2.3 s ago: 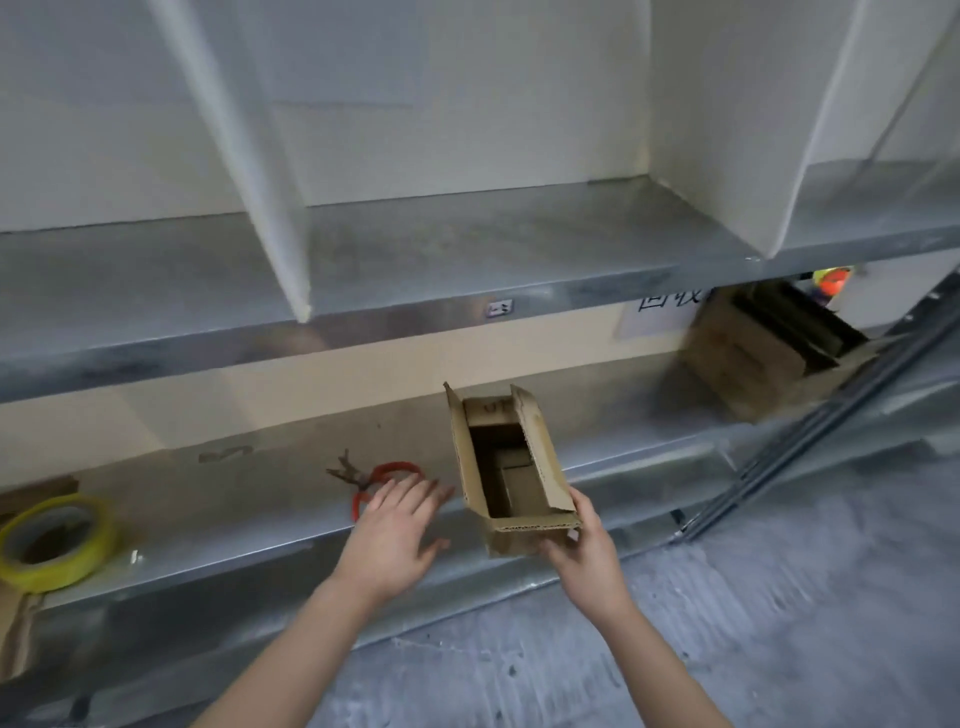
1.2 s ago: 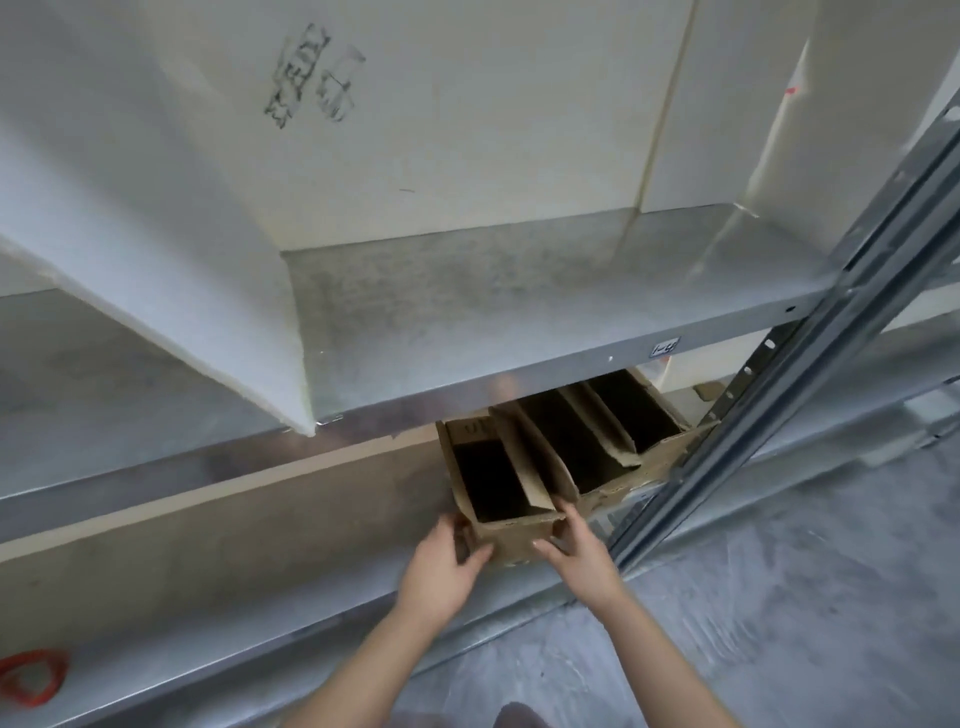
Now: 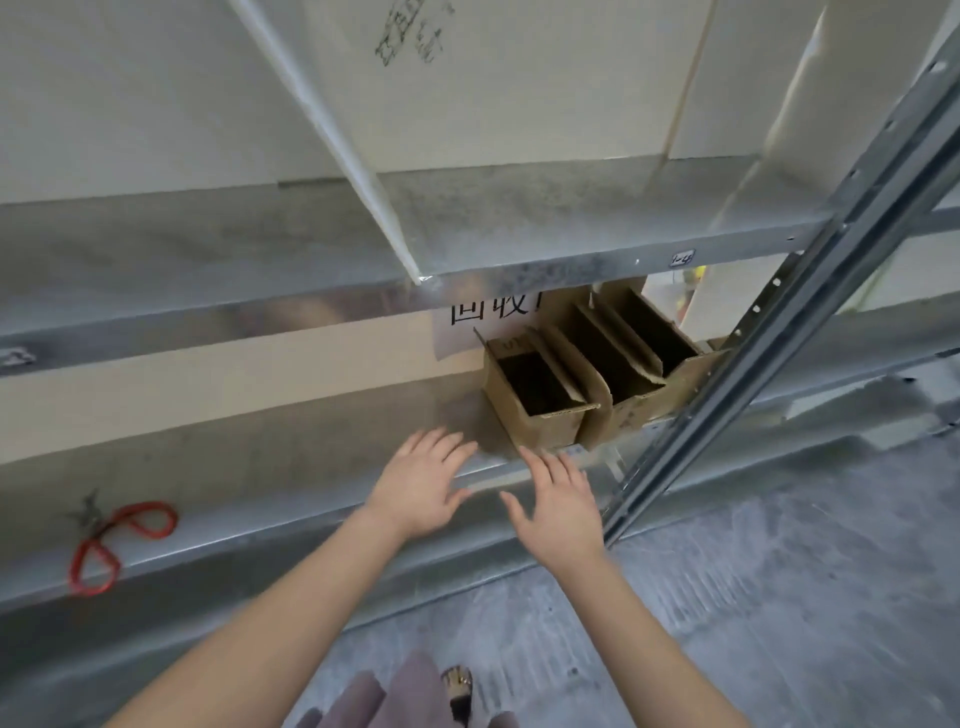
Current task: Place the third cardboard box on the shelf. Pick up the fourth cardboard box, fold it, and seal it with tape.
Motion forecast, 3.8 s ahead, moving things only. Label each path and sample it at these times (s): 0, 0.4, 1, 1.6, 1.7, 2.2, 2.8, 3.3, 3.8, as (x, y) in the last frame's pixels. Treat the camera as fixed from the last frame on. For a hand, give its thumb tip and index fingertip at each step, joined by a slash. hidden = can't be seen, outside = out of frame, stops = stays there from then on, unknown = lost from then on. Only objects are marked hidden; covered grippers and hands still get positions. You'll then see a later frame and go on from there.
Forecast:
left hand: (473, 482)/(475, 434) (296, 586)/(298, 519) outside outside outside outside outside outside outside
right hand: (506, 486)/(527, 440) (308, 590)/(335, 517) outside outside outside outside outside outside outside

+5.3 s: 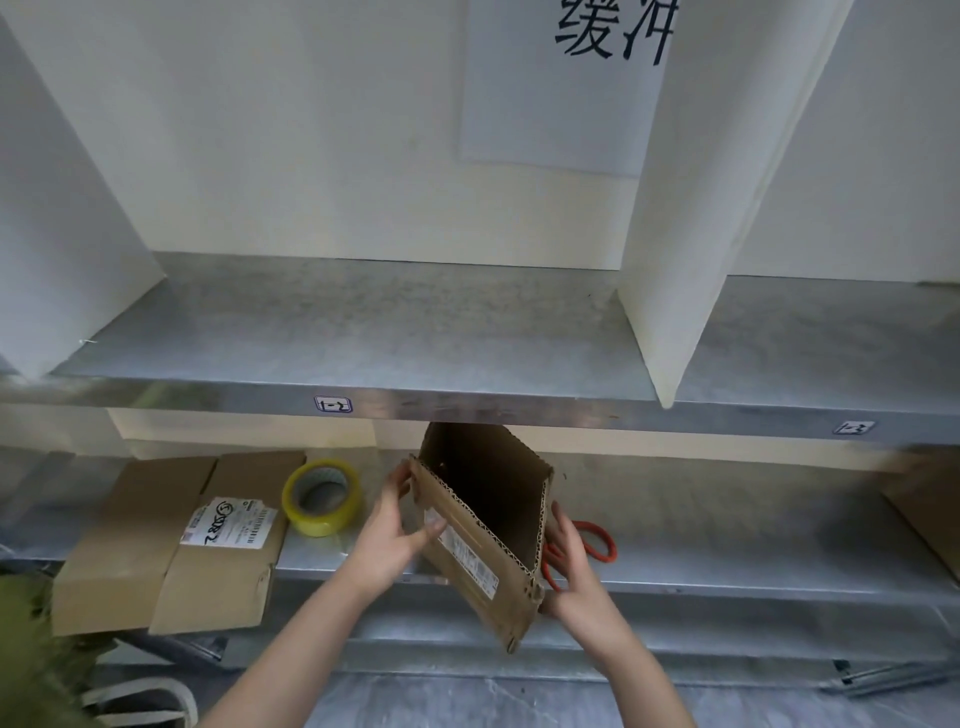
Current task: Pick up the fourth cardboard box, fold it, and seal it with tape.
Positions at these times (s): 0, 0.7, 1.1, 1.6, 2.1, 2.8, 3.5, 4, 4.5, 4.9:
cardboard box with white shipping label: (480, 525) (491, 511) (554, 514) (516, 506) (507, 508) (502, 527) (489, 511) stops
left hand: (455, 514)/(417, 460) (449, 524)/(419, 465) (508, 517)/(486, 455) (472, 493)/(460, 460) (468, 500)/(439, 429) (476, 533)/(457, 475) (464, 487)/(458, 447) (393, 528)/(391, 496) (308, 543)/(314, 504) (307, 559)/(315, 520)
right hand: (524, 603)/(546, 502) (506, 543)/(551, 495) (583, 535)/(602, 510) (542, 531)/(574, 478) (556, 502)/(600, 441) (547, 511)/(562, 477) (535, 480)/(546, 447) (441, 522)/(433, 484) (360, 563)/(356, 520) (348, 563)/(360, 523)

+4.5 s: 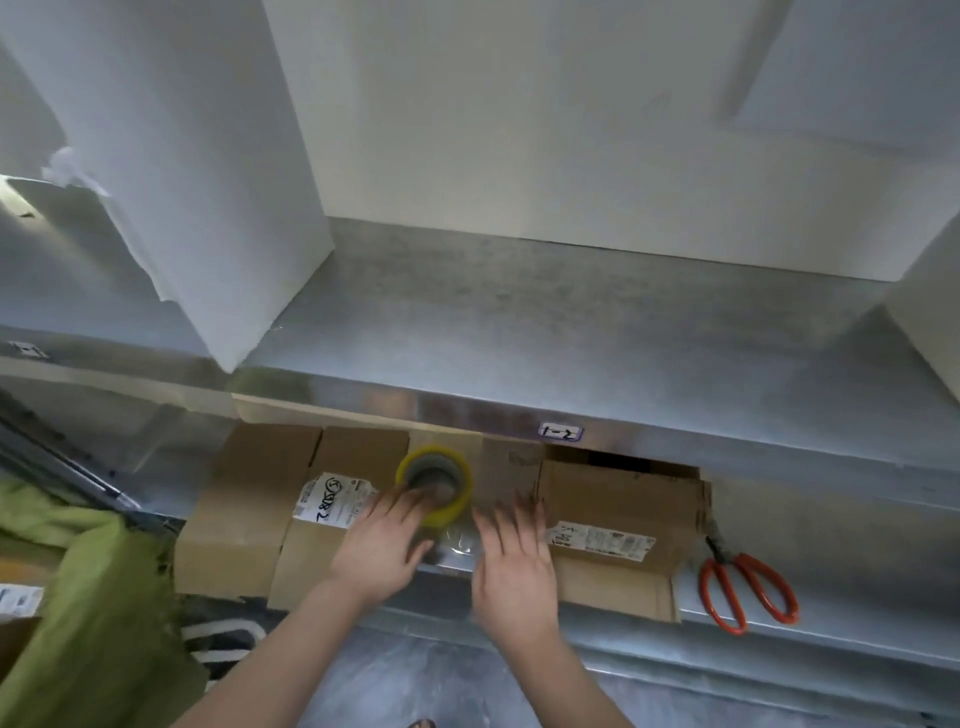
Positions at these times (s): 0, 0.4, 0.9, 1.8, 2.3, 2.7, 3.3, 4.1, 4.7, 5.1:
yellow tape roll: (434, 483) (434, 483) (433, 483) (425, 483) (435, 506) (496, 475) (618, 467) (622, 482) (640, 473) (651, 482)
left hand: (430, 540)/(433, 496) (423, 553)/(431, 512) (408, 544)/(422, 512) (413, 505)/(432, 481) (430, 509)/(441, 480) (517, 507)/(510, 446) (671, 490)/(631, 454) (676, 478)/(634, 456) (692, 478)/(636, 449) (701, 488)/(650, 459)
right hand: (488, 571)/(483, 524) (468, 565)/(478, 522) (466, 545)/(471, 522) (481, 525)/(487, 535) (486, 511)/(498, 518) (586, 485)/(595, 495) (703, 457)/(696, 476) (713, 481)/(715, 490) (706, 481)/(713, 499) (738, 503)/(754, 511)

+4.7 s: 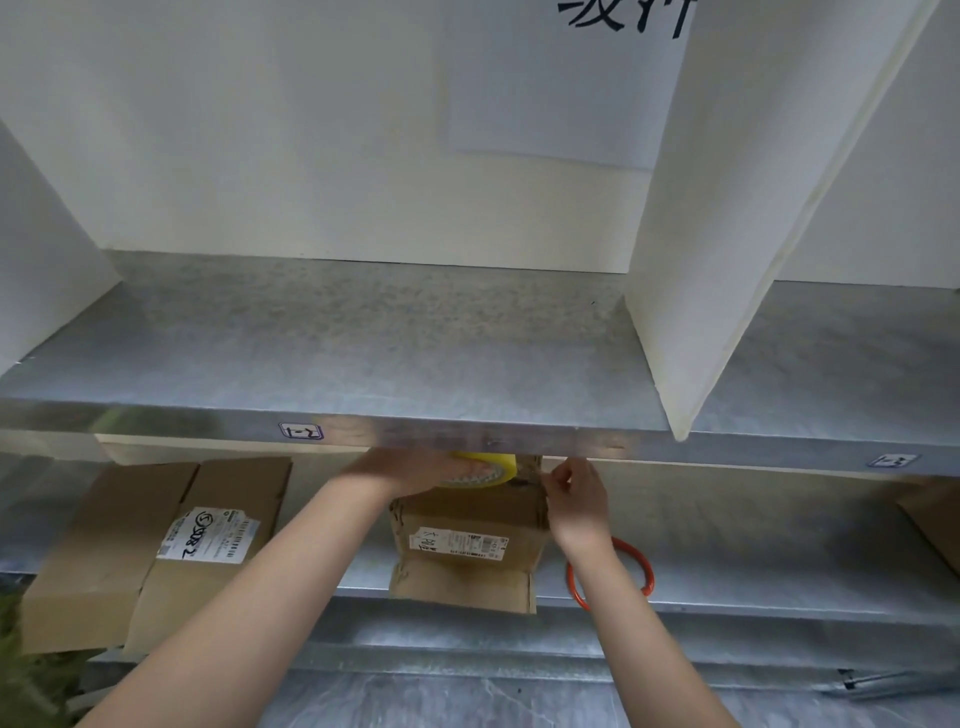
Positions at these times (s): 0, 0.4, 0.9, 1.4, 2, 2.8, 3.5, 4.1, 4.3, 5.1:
cardboard box with white shipping label: (468, 533) (468, 533) (468, 533) (470, 532) (461, 534) (442, 528) (422, 532) (425, 531) (438, 533) (439, 536)
yellow tape roll: (477, 468) (494, 475) (494, 475) (493, 471) (467, 467) (376, 470) (297, 485) (310, 500) (317, 518) (301, 528)
left hand: (499, 466)/(472, 447) (515, 474)/(492, 455) (519, 476)/(497, 461) (515, 477)/(497, 459) (493, 482)/(464, 442) (391, 503)/(383, 466) (327, 493)/(329, 450) (338, 512)/(337, 473) (348, 525)/(351, 472) (326, 537)/(328, 494)
right hand: (551, 470)/(555, 486) (583, 487)/(594, 492) (542, 486)/(553, 496) (512, 544)/(539, 478) (495, 504)/(512, 455) (487, 514)/(505, 466) (452, 523)/(478, 466) (458, 524)/(482, 468) (475, 523)/(496, 467) (474, 519)/(493, 468)

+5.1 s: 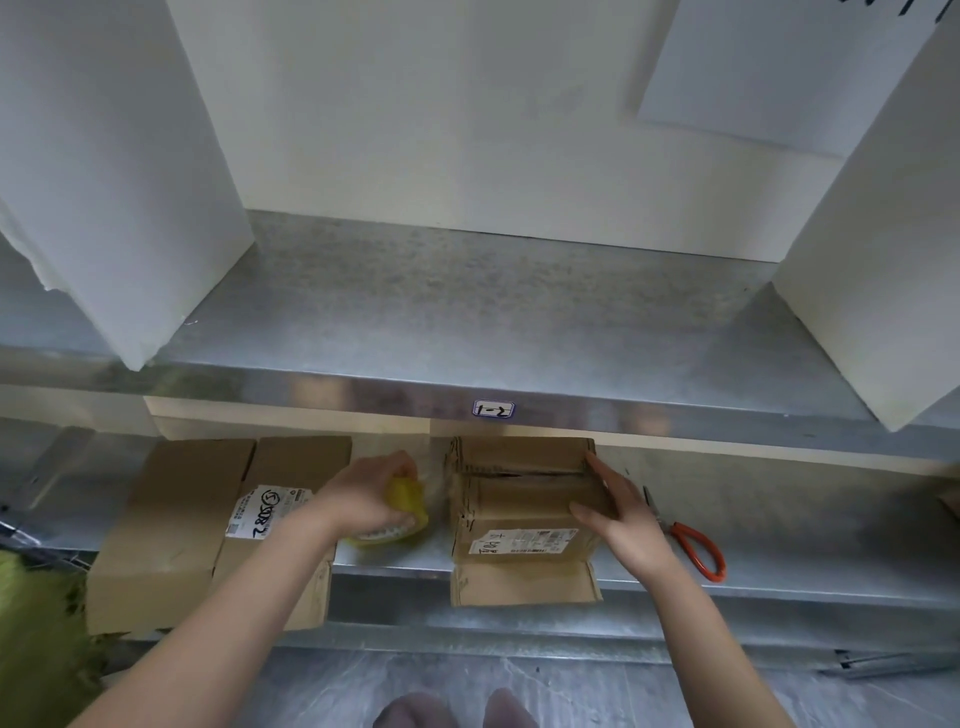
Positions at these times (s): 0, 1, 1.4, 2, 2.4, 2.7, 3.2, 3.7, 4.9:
yellow tape roll: (391, 509) (412, 530) (402, 528) (401, 515) (391, 516) (387, 508) (384, 492) (385, 493) (401, 504)
red-handled scissors: (686, 540) (662, 540) (679, 546) (559, 606) (454, 591) (442, 581) (441, 581) (444, 569) (629, 633)
left hand: (418, 518)/(415, 475) (439, 527)/(428, 483) (431, 528)/(423, 481) (430, 521)/(433, 475) (420, 523)/(425, 480) (415, 517)/(423, 472) (411, 510)/(419, 467) (414, 510)/(418, 468) (418, 521)/(421, 479)
right hand: (571, 503)/(584, 453) (667, 551)/(697, 545) (691, 560)/(711, 566) (536, 638)/(576, 605) (422, 607)/(465, 596) (404, 582)/(446, 586) (406, 568)/(438, 585) (433, 562)/(439, 574) (606, 656)/(629, 624)

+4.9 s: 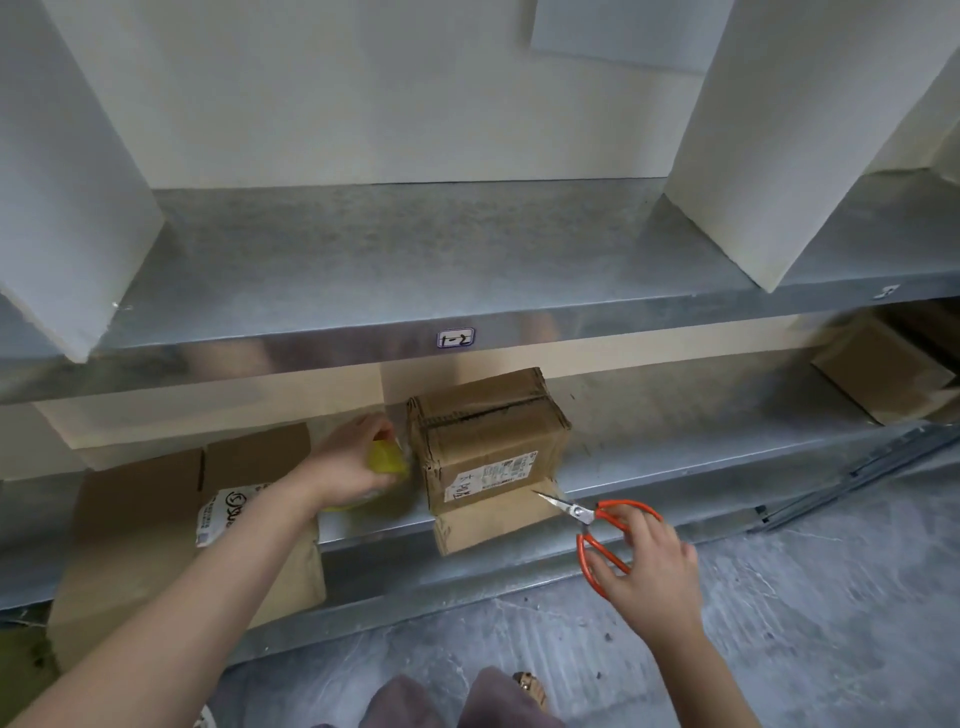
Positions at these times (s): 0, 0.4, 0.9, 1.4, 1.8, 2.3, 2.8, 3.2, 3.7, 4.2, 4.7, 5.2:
yellow tape roll: (377, 467) (392, 468) (396, 480) (377, 483) (327, 468) (332, 457) (282, 504) (281, 509) (257, 472) (272, 489) (273, 488) (266, 493)
red-handled scissors: (600, 525) (604, 464) (586, 447) (607, 454) stops
left hand: (397, 478)/(391, 440) (410, 476)/(398, 439) (420, 482)/(404, 445) (404, 489)/(393, 448) (355, 482)/(349, 447) (357, 478)/(346, 441) (313, 511)/(308, 475) (310, 539)/(301, 464) (304, 502)/(301, 445) (323, 527)/(320, 475) (330, 518)/(323, 473) (366, 484)/(359, 440)
right hand: (586, 543)/(600, 513) (606, 484)/(618, 453) (599, 465)/(602, 434) (506, 438)/(517, 391) (501, 436)/(510, 398) (429, 451)/(430, 414) (316, 492)/(326, 487) (333, 478)/(334, 479) (347, 501)/(338, 508) (376, 493)/(380, 496) (368, 500)/(381, 482) (384, 474)/(386, 444)

